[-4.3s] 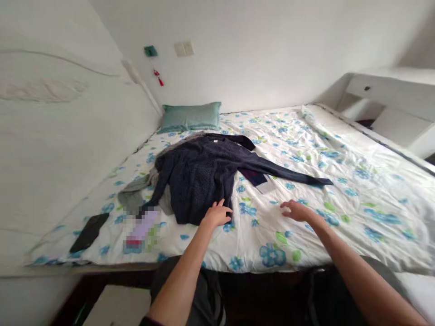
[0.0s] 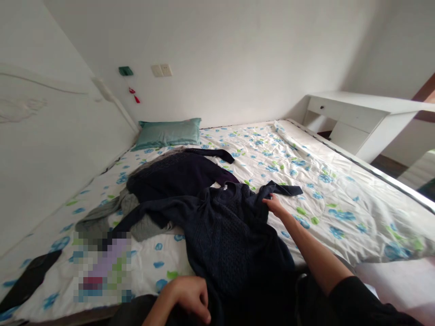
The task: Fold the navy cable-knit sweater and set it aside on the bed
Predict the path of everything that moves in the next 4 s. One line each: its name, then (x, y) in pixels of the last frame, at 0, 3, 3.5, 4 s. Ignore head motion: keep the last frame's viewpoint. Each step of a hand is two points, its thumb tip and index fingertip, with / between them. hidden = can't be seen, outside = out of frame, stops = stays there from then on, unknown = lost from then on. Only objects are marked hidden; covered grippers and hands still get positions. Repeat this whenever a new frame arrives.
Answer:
left hand: outside/(196, 325) (209, 222)/(210, 217) (209, 226)/(211, 220) (198, 201)/(196, 195)
right hand: (263, 199)/(267, 192) (267, 191)/(268, 190) (294, 168)/(295, 169) (329, 192)/(327, 189)

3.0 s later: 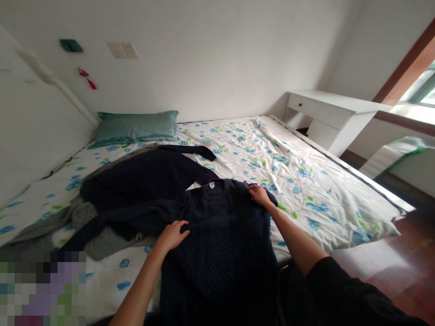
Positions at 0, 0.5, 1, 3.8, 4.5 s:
navy cable-knit sweater: (219, 246) (218, 245) (216, 244) (221, 219) (217, 231)
left hand: (187, 230)/(188, 224) (187, 235)/(190, 227) (173, 208)/(172, 200) (77, 92)/(62, 81) (176, 251)/(164, 253)
right hand: (249, 191)/(250, 189) (276, 166)/(277, 167) (307, 188)/(306, 186) (295, 114)/(303, 107) unknown

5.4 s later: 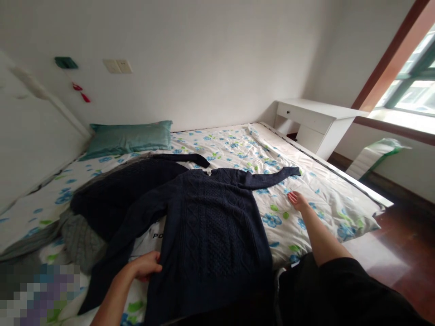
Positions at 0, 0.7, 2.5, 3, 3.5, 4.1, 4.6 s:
navy cable-knit sweater: (209, 237) (214, 232) hidden (215, 238) (215, 234) (214, 235) (229, 236)
right hand: (292, 189)/(296, 190) (277, 170)/(280, 172) unknown

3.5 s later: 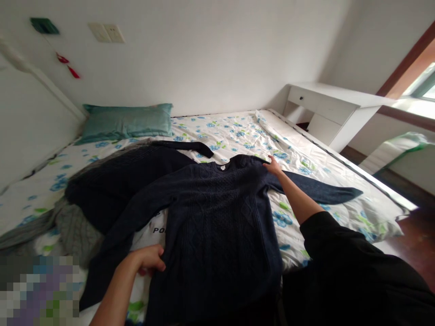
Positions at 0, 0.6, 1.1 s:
navy cable-knit sweater: (219, 231) (218, 233) (235, 236)
left hand: (168, 250)/(159, 247) (173, 248)/(163, 247) (167, 292)/(160, 284)
right hand: (265, 164)/(267, 159) (270, 253)/(278, 250) (301, 259)/(304, 254)

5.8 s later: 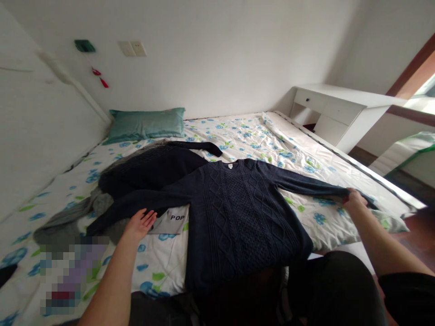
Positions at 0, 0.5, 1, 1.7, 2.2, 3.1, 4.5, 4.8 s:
left hand: (149, 212)/(146, 212) (131, 209)/(125, 213) (129, 188)/(120, 184) (195, 204)/(196, 197) (192, 198)/(193, 197) (200, 180)/(200, 175) (189, 205)/(192, 204) (195, 204)/(198, 202)
right hand: (345, 178)/(344, 178) (233, 174)/(230, 167) (250, 208)/(245, 206) (269, 184)/(273, 181) (266, 175)/(268, 173) unknown

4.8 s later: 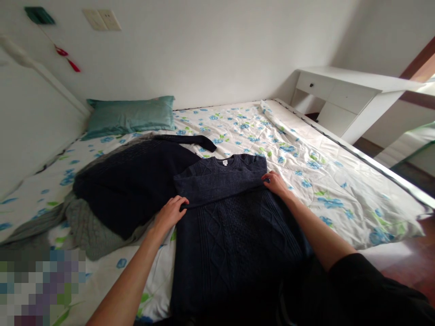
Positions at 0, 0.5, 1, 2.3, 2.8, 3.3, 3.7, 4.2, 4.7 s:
navy cable-knit sweater: (235, 226) (234, 224) (233, 224) (228, 218) (231, 218) (231, 207) (232, 209) stops
left hand: (184, 210)/(187, 207) (185, 209)/(182, 211) (177, 195)/(175, 191) (195, 158)/(193, 157) (194, 172)/(190, 171) unknown
right hand: (265, 183)/(261, 180) (257, 185)/(259, 186) (265, 179)/(269, 179) (246, 152)/(246, 151) (253, 169)/(259, 166) (255, 140)/(259, 136) (281, 189)/(283, 189) (271, 241)/(258, 229) (269, 230)/(266, 228)

